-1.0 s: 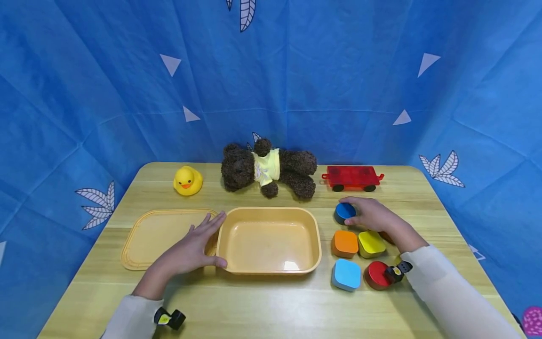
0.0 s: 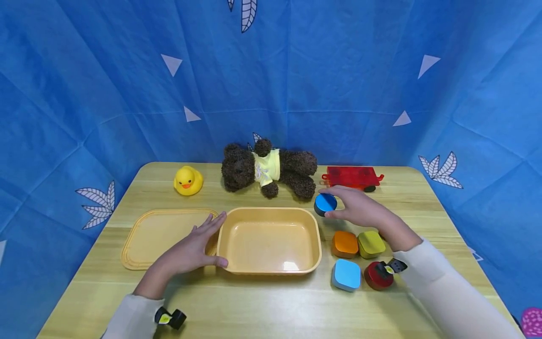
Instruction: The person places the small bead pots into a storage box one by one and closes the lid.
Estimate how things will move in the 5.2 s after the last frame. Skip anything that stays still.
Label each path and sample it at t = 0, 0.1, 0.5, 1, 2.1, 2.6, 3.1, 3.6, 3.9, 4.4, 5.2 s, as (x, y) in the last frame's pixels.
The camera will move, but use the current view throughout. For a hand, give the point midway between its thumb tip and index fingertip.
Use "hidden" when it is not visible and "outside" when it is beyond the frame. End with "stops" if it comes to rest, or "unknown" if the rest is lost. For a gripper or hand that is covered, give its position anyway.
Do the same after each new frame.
round blue bead pot: (325, 203) (320, 204) (302, 205) (273, 217) (242, 229) stops
right hand: (323, 202) (319, 202) (299, 204) (271, 215) (240, 229) (239, 228) (253, 223) (282, 221) (300, 223) (330, 230) (342, 240)

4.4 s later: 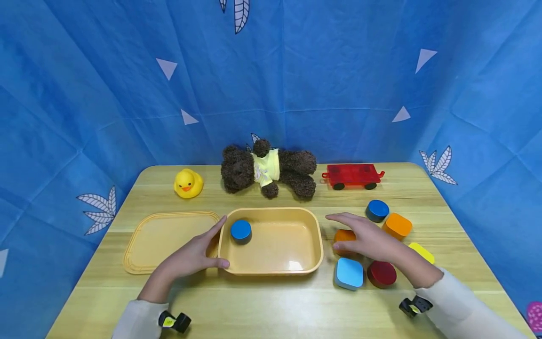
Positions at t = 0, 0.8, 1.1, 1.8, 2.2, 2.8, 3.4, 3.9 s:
square orange bead pot: (345, 240) (346, 242) (345, 239) (329, 221) (306, 218) (277, 225) (264, 230) (263, 230)
right hand: (331, 229) (343, 239) (341, 235) (325, 218) (302, 217) (276, 223) (263, 228) (262, 228)

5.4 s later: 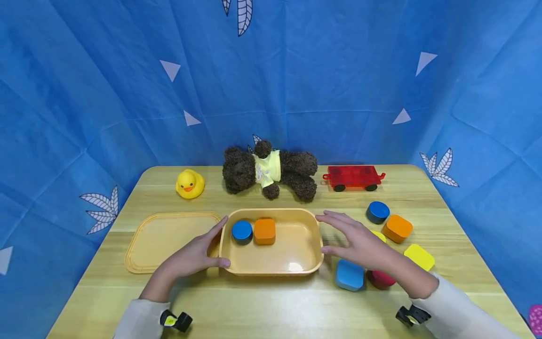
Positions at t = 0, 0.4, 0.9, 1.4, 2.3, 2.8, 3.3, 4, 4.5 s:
square light blue bead pot: (350, 275) (350, 275) (350, 275) (349, 274) (345, 251) (331, 232) (305, 225) (290, 231) (287, 231)
right hand: (319, 231) (340, 248) (345, 268) (345, 273) (341, 249) (327, 231) (303, 225) (287, 229) (285, 229)

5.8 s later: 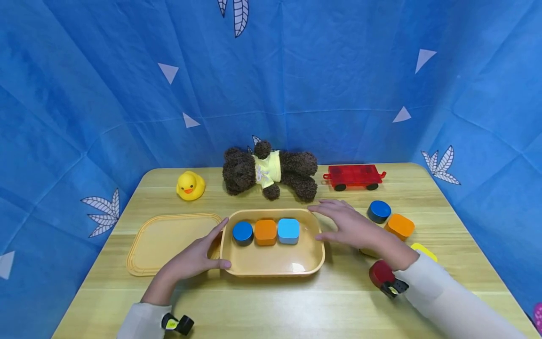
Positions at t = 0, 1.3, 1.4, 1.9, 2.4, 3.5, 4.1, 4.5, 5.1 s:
square yellow bead pot: (368, 252) (368, 252) (368, 252) (371, 243) (364, 240) (331, 226) (312, 223) (307, 226) (305, 231)
right hand: (313, 222) (367, 238) (367, 239) (367, 240) (361, 236) (329, 221) (309, 220) (303, 224) (301, 228)

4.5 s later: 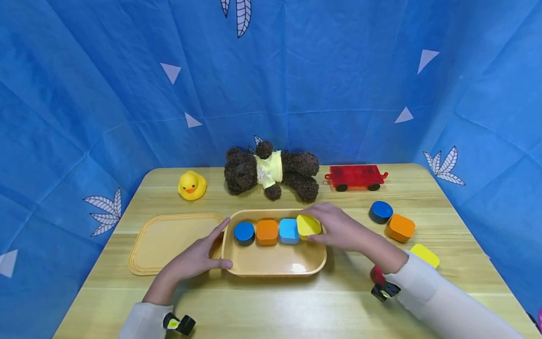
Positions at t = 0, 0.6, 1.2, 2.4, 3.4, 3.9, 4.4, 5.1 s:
round blue bead pot: (381, 212) (381, 212) (381, 212) (381, 212) (381, 212) (381, 211) (370, 209) (320, 212)
right hand: (305, 224) (302, 228) (300, 229) (331, 219) (375, 208) (377, 209) (365, 207) (317, 210)

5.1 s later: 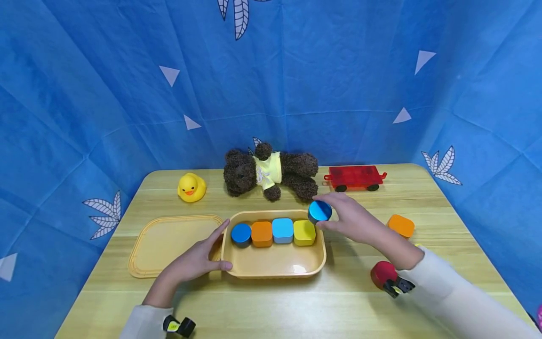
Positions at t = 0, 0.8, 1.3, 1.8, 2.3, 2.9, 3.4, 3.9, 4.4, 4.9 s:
round blue bead pot: (319, 213) (256, 241) (247, 251) (243, 255) stops
right hand: (316, 211) (253, 240) (245, 251) (240, 256) (243, 254) (270, 244) (308, 239) (354, 247) (379, 265) (383, 273)

